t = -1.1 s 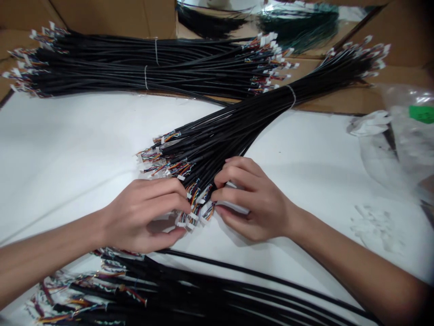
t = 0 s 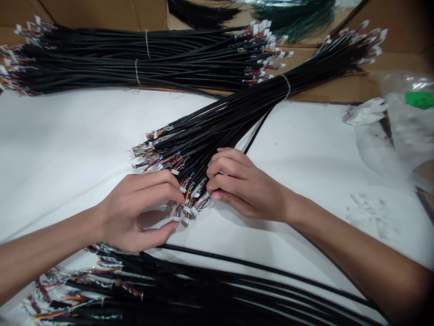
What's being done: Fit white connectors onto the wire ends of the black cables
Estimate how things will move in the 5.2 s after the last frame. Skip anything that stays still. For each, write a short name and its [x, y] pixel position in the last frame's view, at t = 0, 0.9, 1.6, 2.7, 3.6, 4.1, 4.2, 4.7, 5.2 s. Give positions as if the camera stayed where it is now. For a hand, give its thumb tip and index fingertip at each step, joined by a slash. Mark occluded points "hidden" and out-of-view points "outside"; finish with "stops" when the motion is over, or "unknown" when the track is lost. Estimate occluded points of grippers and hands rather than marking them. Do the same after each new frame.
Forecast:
loose bunch of black cables: [203, 290] [203, 290] [203, 290] [203, 290] [203, 290] [203, 290] [203, 290] [256, 311] outside
left hand: [176, 216]/[185, 205] [170, 213]/[187, 207] [169, 210]/[184, 206] [170, 208]/[175, 210] unknown
right hand: [208, 192]/[208, 193] [215, 189]/[209, 192] [199, 183]/[201, 187] outside unknown

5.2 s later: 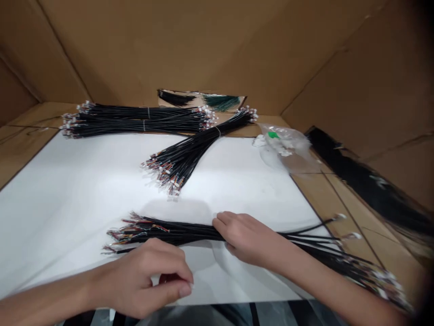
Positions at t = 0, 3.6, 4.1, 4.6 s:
loose bunch of black cables: [241, 236] [246, 213] [242, 215] [254, 215]
right hand: [234, 236]/[222, 235] [250, 216]/[248, 208] [248, 211]/[241, 204] [222, 220]/[218, 217]

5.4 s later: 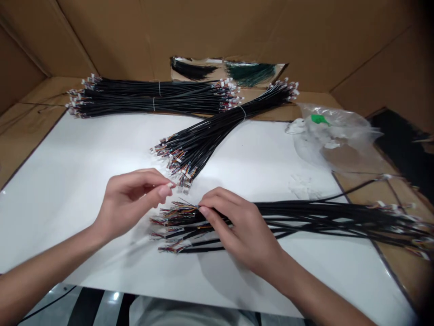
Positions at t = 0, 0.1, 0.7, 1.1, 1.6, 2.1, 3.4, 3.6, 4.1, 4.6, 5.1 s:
small white connector: [171, 186] [172, 184] [175, 202] [174, 204] [173, 205] [167, 202] [174, 196] [175, 198] [174, 200] [175, 191] [178, 195]
single black cable with colored wires: [261, 210] [260, 208] [247, 199] [244, 196] [243, 195] [245, 197] [245, 198] [244, 198] [245, 198] stops
left hand: [173, 191]/[177, 195] [171, 185]/[174, 192] [175, 205]/[179, 207] [176, 207]/[178, 205] [176, 205]/[167, 209] [171, 201]/[159, 207] [177, 199]/[182, 195] [176, 203]/[180, 196] [182, 196]/[179, 192] [176, 196]/[176, 191] [179, 200]/[179, 193]
right hand: [204, 207]/[198, 215] [206, 207]/[199, 213] [205, 207]/[195, 203] [202, 209]/[193, 197] [200, 207]/[192, 201] [195, 209]/[190, 201] [196, 207]/[190, 207] [197, 207]/[190, 206] [196, 207]/[191, 208] [196, 208]/[191, 210] [199, 208]/[193, 211]

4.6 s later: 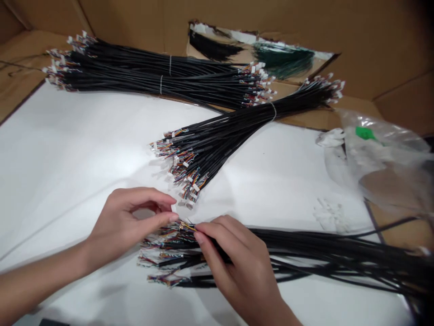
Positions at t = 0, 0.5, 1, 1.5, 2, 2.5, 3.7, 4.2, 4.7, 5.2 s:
small white connector: [174, 208] [178, 215] [173, 229] [173, 234] [173, 237] [175, 241] [180, 261] [178, 254] [177, 239] [178, 243]
single black cable with colored wires: [278, 239] [282, 243] [271, 243] [269, 246] [269, 245] [270, 245] [271, 245] [271, 246] [270, 247] [267, 247]
left hand: [176, 215]/[176, 209] [179, 222]/[180, 213] [174, 233]/[176, 227] [174, 238]/[181, 231] [173, 242]/[179, 232] [173, 244]/[180, 239] [178, 265]/[184, 260] [179, 258]/[183, 251] [175, 245]/[184, 237] [180, 253]/[184, 238]
right hand: [201, 236]/[194, 236] [205, 238]/[197, 241] [205, 234]/[197, 241] [206, 234]/[199, 242] [206, 230]/[200, 238] [209, 226]/[201, 233] [209, 226]/[194, 223] [207, 227]/[197, 224] [203, 235]/[198, 239] [200, 249]/[192, 248]

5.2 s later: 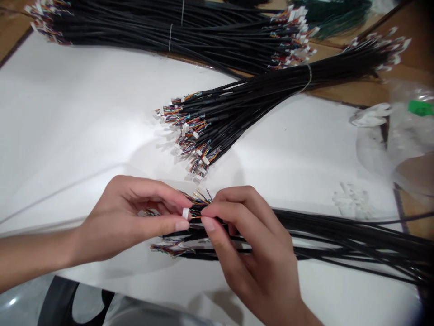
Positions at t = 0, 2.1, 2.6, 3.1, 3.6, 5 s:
small white connector: [186, 214] [185, 226] [185, 227] [186, 226] [186, 224] [182, 221]
single black cable with colored wires: [295, 223] [279, 224] [291, 222] [292, 224] [291, 224] [286, 223]
left hand: [187, 224]/[193, 209] [185, 236]/[189, 226] [184, 238]/[192, 222] [187, 239]/[192, 223] [180, 229]/[194, 219] [184, 219]/[191, 222]
right hand: [209, 222]/[202, 220] [207, 245]/[195, 254] [215, 234]/[204, 234] [212, 234]/[202, 231] [209, 233]/[202, 226] [200, 225]/[190, 226]

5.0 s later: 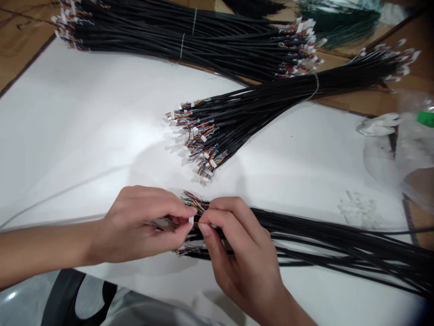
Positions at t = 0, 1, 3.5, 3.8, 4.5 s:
small white connector: [191, 220] [191, 220] [171, 227] [184, 234] [185, 216]
single black cable with colored wires: [292, 226] [336, 241] hidden hidden hidden
left hand: [192, 218]/[200, 221] [186, 219]/[193, 218] [161, 227]/[170, 243] [179, 238]/[186, 263] [181, 211]/[189, 218]
right hand: [207, 225]/[197, 225] [206, 227]/[195, 226] [152, 300]/[173, 280] unknown

